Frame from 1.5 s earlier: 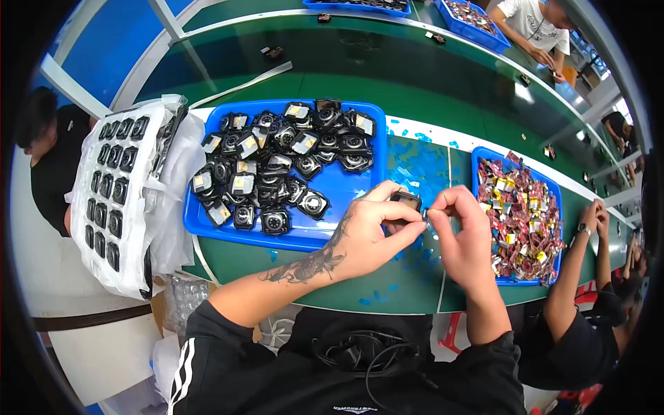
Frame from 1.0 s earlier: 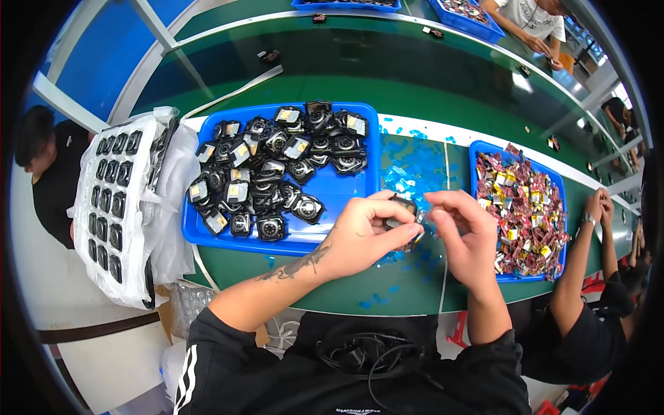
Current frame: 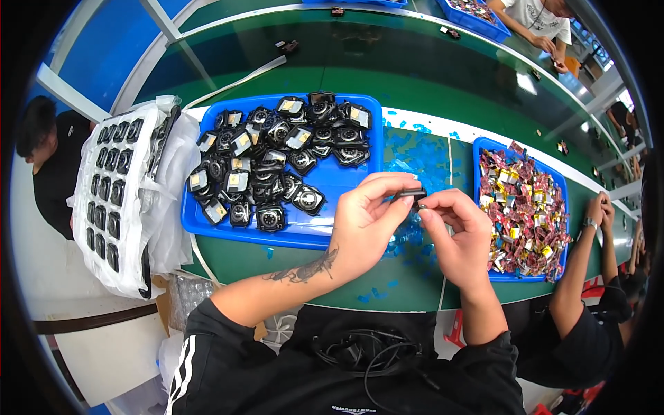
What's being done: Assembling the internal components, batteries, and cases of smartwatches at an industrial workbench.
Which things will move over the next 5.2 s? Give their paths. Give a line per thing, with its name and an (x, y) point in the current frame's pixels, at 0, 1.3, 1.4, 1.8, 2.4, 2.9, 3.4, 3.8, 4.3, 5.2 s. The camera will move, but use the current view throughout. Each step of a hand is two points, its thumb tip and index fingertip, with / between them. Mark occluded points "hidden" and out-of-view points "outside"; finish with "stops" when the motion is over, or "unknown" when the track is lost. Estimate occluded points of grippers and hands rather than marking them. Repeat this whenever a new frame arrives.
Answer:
black smartwatch case: (411, 194) (448, 205) (452, 211) (425, 182) (423, 211) (421, 201) (428, 204) (393, 211) (427, 90) (457, 109)
red circuit board with battery: (418, 207) (442, 225) (444, 231) (429, 214) (435, 235) (427, 217) (426, 210) (385, 215) (422, 87) (455, 106)
black smartwatch case: (308, 199) (308, 199) (308, 199) (308, 199) (308, 199) (308, 199) (308, 199) (308, 199) (318, 197) (399, 198)
left hand: (406, 197)/(413, 176) (415, 225)/(425, 193) (415, 223)/(427, 193) (398, 187)/(402, 156) (407, 230)/(419, 215) (410, 222)/(420, 207) (410, 218)/(421, 183) (408, 213)/(407, 175) (309, 215)/(322, 192) (397, 197)/(403, 169)
right hand: (421, 213)/(423, 203) (432, 214)/(442, 213) (433, 211)/(448, 208) (425, 218)/(429, 204) (436, 224)/(437, 215) (421, 221)/(431, 202) (422, 213)/(441, 189) (419, 211)/(432, 177) (426, 99)/(435, 86) (490, 186)/(499, 184)

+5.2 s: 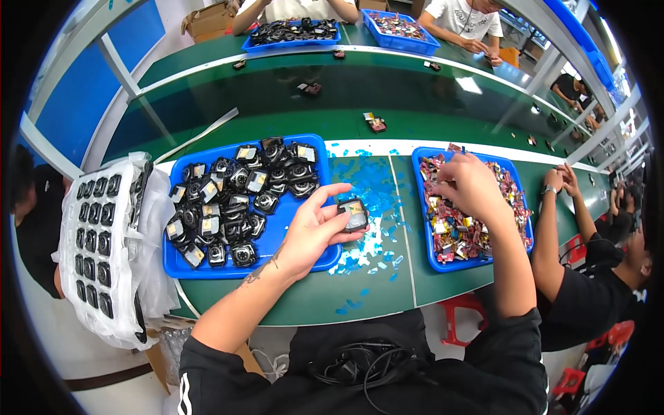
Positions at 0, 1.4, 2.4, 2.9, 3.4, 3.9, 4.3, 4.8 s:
black smartwatch case: (353, 215) (357, 215) (366, 265) (363, 257) (358, 240) (349, 231) (350, 217) (371, 224)
red circuit board with battery: hidden (379, 233) (382, 261) (384, 259) (386, 254) (381, 235) (396, 233) (376, 245)
left hand: (350, 213)/(352, 189) (374, 242)/(375, 238) (370, 271)/(371, 254) (371, 268)/(371, 255) (374, 261)/(374, 248) (370, 246)/(370, 241) (357, 228)/(358, 194) (368, 241)/(374, 204)
right hand: (437, 187)/(445, 183) (388, 233)/(386, 225) (383, 266)/(386, 263) (386, 259)/(387, 253) (389, 258)/(393, 254) (396, 246)/(390, 225) (408, 231)/(404, 220) (384, 233)/(386, 227)

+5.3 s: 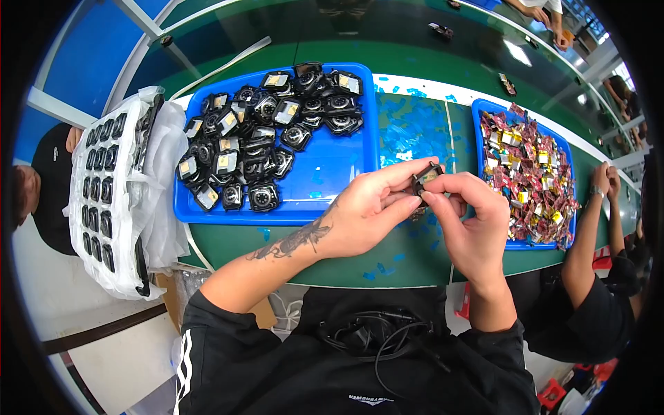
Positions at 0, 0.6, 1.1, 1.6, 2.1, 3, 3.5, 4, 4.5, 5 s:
black smartwatch case: (427, 178) (432, 186) (421, 156) (417, 191) (419, 199) (417, 190) (417, 184) (352, 195) (412, 53) (437, 57)
red circuit board with battery: (419, 210) (419, 214) (445, 198) (430, 214) (429, 219) (433, 195) (413, 186) (359, 196) (407, 51) (479, 73)
black smartwatch case: (296, 137) (296, 137) (296, 137) (296, 137) (296, 137) (296, 137) (296, 137) (296, 137) (323, 136) (354, 136)
left hand: (418, 203)/(433, 161) (411, 207)/(430, 172) (401, 183)/(428, 172) (407, 210)/(426, 195) (410, 215)/(425, 204) (419, 216)/(432, 167) (415, 202)/(422, 149) (417, 197)/(420, 150) (319, 150)/(304, 112) (348, 128)/(346, 107)
right hand: (429, 195)/(433, 187) (425, 195)/(445, 185) (417, 201)/(433, 189) (441, 205)/(445, 193) (434, 213)/(439, 206) (435, 204)/(457, 188) (428, 199)/(445, 163) (428, 192)/(441, 155) (418, 64)/(427, 52) (492, 95)/(495, 92)

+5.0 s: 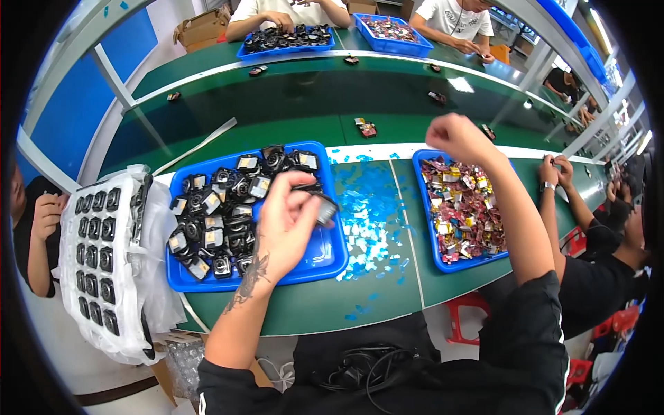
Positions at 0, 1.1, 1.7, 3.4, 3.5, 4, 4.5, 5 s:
black smartwatch case: (321, 207) (371, 232) (354, 236) (366, 236) (363, 229) (376, 230) (380, 233) (385, 236)
red circuit board with battery: hidden (376, 258) (377, 239) (392, 249) (398, 246) (384, 247) (380, 256) (390, 260)
left hand: (315, 201)/(311, 184) (387, 261)/(387, 247) (375, 247)/(377, 240) (376, 251)/(386, 232) (371, 244)/(380, 220) (369, 248)/(378, 209) (370, 251)/(380, 213) (377, 252)/(378, 203)
right hand: (431, 145)/(433, 142) (393, 240)/(401, 235) (391, 245)/(400, 243) (414, 245)/(419, 238) (421, 239)/(427, 232) (383, 243)/(384, 235) (382, 242)/(384, 237) (399, 244)/(414, 226)

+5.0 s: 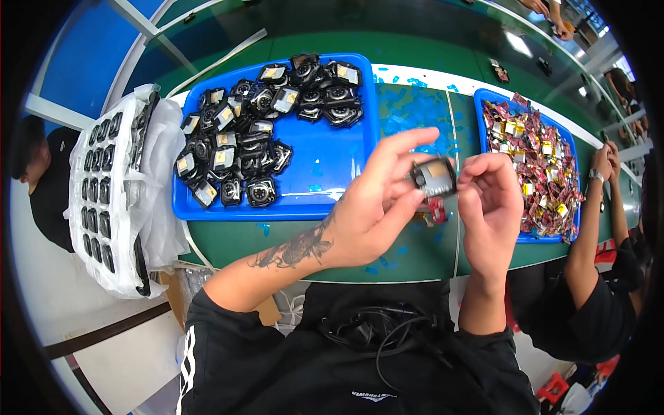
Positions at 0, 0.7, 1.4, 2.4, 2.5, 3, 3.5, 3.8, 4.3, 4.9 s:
black smartwatch case: (434, 177) (424, 175) (425, 194) (333, 185) (369, 129) (430, 54) (469, 55) stops
red circuit board with battery: (435, 211) (435, 210) (441, 197) (343, 184) (371, 139) (427, 50) (468, 51) stops
black smartwatch case: (285, 100) (285, 100) (285, 100) (285, 100) (288, 100) (302, 104) (319, 108) (375, 151) (389, 150) (399, 167)
red circuit board with battery: hidden hidden hidden hidden hidden hidden hidden hidden (468, 168) (423, 192)
left hand: (418, 196)/(431, 133) (417, 203)/(441, 190) (424, 217)/(439, 187) (413, 180)/(415, 118) (363, 135)/(355, 110) (303, 115)/(303, 100) (320, 109)/(317, 96) (380, 140)/(376, 125) (414, 192)/(430, 153) (421, 209)/(419, 197)
right hand: (447, 192)/(469, 173) (449, 209)/(457, 205) (439, 207)/(458, 185) (430, 179)/(441, 144) (439, 138)/(442, 107) (432, 61)/(445, 50) (507, 125)/(511, 122) (512, 150)/(511, 141) (498, 157)/(480, 144) (433, 188)/(439, 171)

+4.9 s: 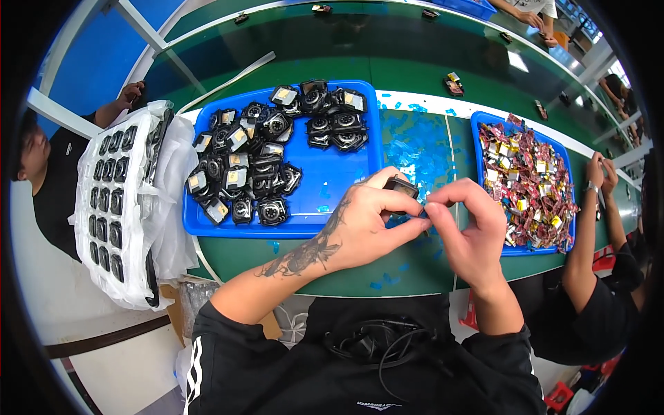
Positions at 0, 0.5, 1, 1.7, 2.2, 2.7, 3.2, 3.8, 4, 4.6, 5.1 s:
black smartwatch case: (402, 189) (406, 192) (401, 189) (397, 168) (414, 184) (421, 183) (428, 188) (420, 188) (419, 191) (418, 207) (418, 199)
red circuit board with battery: (423, 211) (424, 211) (427, 202) (424, 226) (419, 210) (418, 211) (417, 218) (435, 213) stops
left hand: (422, 227)/(420, 216) (420, 222)/(422, 214) (421, 209)/(420, 217) (400, 184)/(409, 149) (411, 200)/(418, 157) (414, 205)/(422, 168) (414, 211)/(429, 170) (415, 212)/(431, 197) (413, 214)/(428, 202) (420, 220)/(435, 198) (420, 215)/(435, 184)
right hand: (433, 207)/(438, 191) (431, 204)/(439, 201) (451, 209)/(449, 184) (437, 219)/(436, 205) (423, 203)/(420, 186) (422, 194)/(426, 188) (427, 193)/(455, 193) (446, 207)/(448, 198) (444, 211)/(447, 208) (432, 215)/(444, 192) (430, 207)/(446, 192)

